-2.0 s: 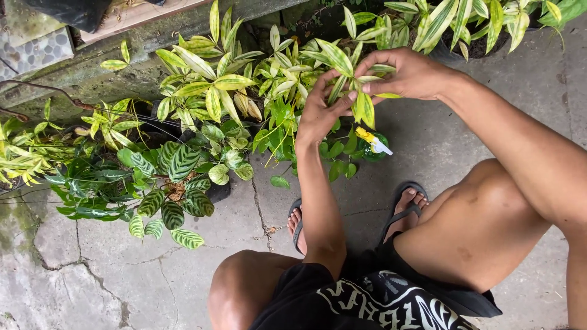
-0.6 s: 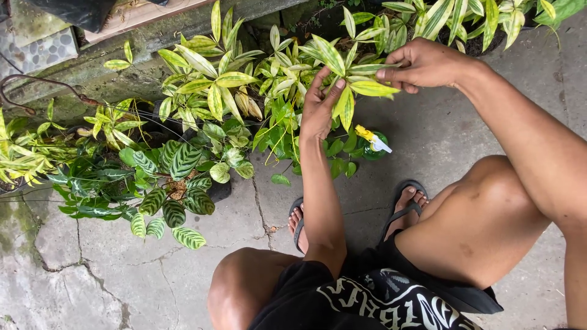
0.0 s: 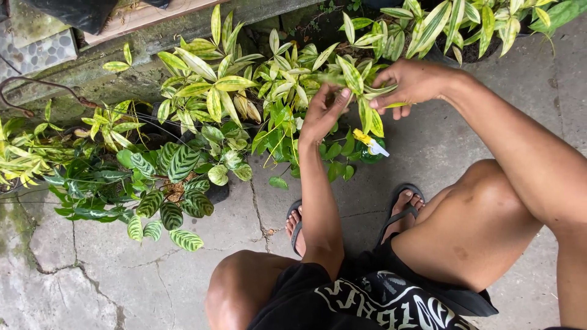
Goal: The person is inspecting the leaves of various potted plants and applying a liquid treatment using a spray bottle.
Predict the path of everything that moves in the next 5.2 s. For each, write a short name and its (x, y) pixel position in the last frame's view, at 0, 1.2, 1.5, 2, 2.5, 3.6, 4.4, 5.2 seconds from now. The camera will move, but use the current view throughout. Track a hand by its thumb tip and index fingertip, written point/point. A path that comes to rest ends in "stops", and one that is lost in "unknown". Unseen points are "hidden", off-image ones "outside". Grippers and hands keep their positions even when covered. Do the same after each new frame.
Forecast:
left hand: (350, 94)/(352, 86) (343, 94)/(351, 102) (348, 103)/(355, 86) (347, 86)/(341, 75) (347, 94)/(349, 80) (348, 94)/(354, 92) (342, 90)/(353, 85) (350, 90)/(350, 111)
right hand: (373, 106)/(374, 91) (365, 77)/(372, 65) (368, 81)/(357, 62) (359, 72)/(358, 71) (357, 73)/(365, 65) (372, 41)/(371, 47) (363, 69)/(363, 66) (362, 81)/(362, 83)

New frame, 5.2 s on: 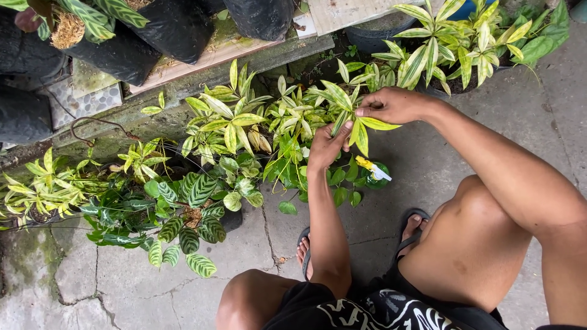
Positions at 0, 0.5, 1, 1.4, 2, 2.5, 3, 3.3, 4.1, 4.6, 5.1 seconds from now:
left hand: (349, 123)/(351, 141) (355, 132)/(359, 134) (346, 126)/(349, 146) (341, 119)/(336, 110) (351, 131)/(349, 121) (338, 122)/(344, 124) (347, 127)/(349, 120) (343, 128)/(348, 129) (340, 120)/(344, 136) (341, 123)/(343, 115) (342, 120)/(348, 123)
right hand: (359, 114)/(360, 117) (362, 108)/(371, 118) (370, 104)/(369, 108) (364, 115)/(365, 122) (361, 121)/(364, 120) (359, 113)/(388, 124) (359, 121)/(362, 121) (367, 120)/(361, 123) (362, 121)/(361, 122) (360, 102)/(357, 95) (360, 115)/(380, 125)

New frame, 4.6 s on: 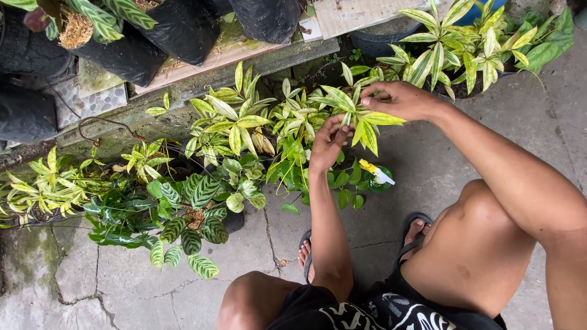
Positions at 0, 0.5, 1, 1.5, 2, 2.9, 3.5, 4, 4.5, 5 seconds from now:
green spray bottle with yellow and white nozzle: (379, 177) (379, 177) (379, 177) (379, 177) (379, 177) (383, 176) (465, 129) (462, 136) (433, 131) (463, 128)
left hand: (346, 125)/(347, 117) (346, 122)/(353, 125) (336, 127)/(342, 114) (332, 126)/(333, 119) (354, 130)/(351, 118) (394, 111)/(385, 118) (408, 81)/(405, 76) (414, 82)/(401, 89) (414, 84)/(408, 91) (415, 84)/(418, 103)
right hand: (365, 105)/(362, 97) (364, 118)/(385, 128) (385, 113)/(378, 106) (383, 124)/(383, 122) (388, 131)/(394, 137) (374, 194)/(368, 172) (453, 130)/(447, 115) (445, 127)/(454, 128) (429, 125)/(422, 114) (450, 118)/(461, 120)

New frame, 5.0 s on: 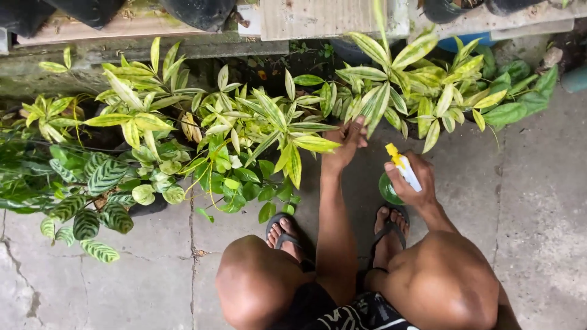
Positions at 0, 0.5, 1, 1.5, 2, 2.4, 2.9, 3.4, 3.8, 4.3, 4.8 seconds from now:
green spray bottle with yellow and white nozzle: (397, 180) (374, 172) stops
left hand: (363, 119)/(362, 140) (355, 124)/(353, 111) (360, 121)/(359, 125) (351, 109)/(342, 100) (360, 105)/(364, 106) (364, 113)/(364, 98) (348, 107)/(351, 109) (344, 114)/(347, 106) (340, 117)/(343, 102) (360, 112)/(365, 101) (364, 108)/(363, 97)
right hand: (389, 164)/(400, 168) (369, 173)/(374, 154) (382, 152)/(381, 135) (371, 117)/(368, 115) (373, 137)/(373, 137) (381, 138)/(377, 131) (399, 126)/(398, 127) (383, 124)/(377, 128) (388, 133)/(382, 134) (376, 139)/(373, 134) (388, 112)/(381, 121)

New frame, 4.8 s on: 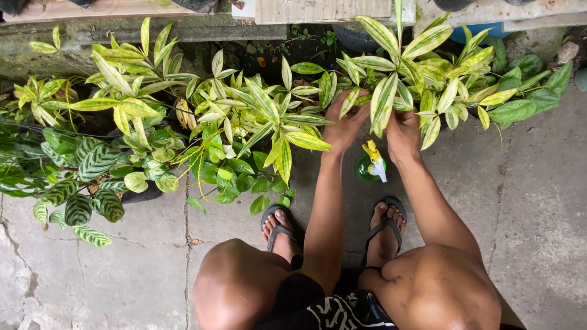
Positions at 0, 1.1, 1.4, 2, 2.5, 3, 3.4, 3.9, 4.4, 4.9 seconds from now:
left hand: (363, 101)/(363, 89) (335, 92)/(342, 88) (324, 99)/(317, 96) (334, 98)/(335, 103) (337, 117)/(331, 109) (341, 113)/(344, 131) (346, 120)/(350, 124) (337, 108)/(339, 110) (328, 111)/(335, 116) (336, 103)/(336, 123)
right hand: (388, 106)/(381, 115) (398, 112)/(380, 117) (374, 131)/(374, 124) (362, 164)/(373, 142) (354, 120)/(353, 109) (359, 121)/(354, 127) (353, 124)/(357, 127) (351, 125)/(354, 135) (351, 127)/(351, 134) (353, 125)/(354, 121)

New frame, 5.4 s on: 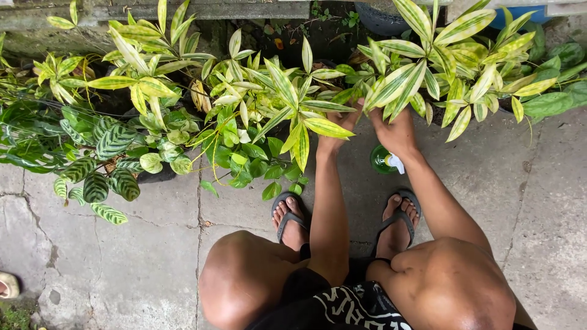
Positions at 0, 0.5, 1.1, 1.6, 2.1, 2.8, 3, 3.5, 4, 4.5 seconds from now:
green spray bottle with yellow and white nozzle: (386, 159) (386, 159) (386, 159) (384, 154) (388, 161) (560, 194) (490, 185) (452, 199) (440, 188) (425, 183)
left hand: (366, 98)/(357, 90) (360, 80)/(358, 107) (366, 91)/(355, 109) (357, 104)/(353, 119) (361, 99)/(370, 119) (376, 91)/(372, 96) (381, 81)/(371, 66) (369, 90)/(362, 80) (386, 73)/(379, 60) (382, 74)/(381, 68)
right hand: (373, 107)/(372, 109) (368, 127)/(369, 127) (390, 127)/(396, 122) (378, 149)/(393, 120) (376, 156)/(393, 129) (497, 152)/(502, 135) (454, 133)/(447, 128) (422, 144)/(432, 157) (402, 147)/(414, 144) (397, 146)/(406, 137)

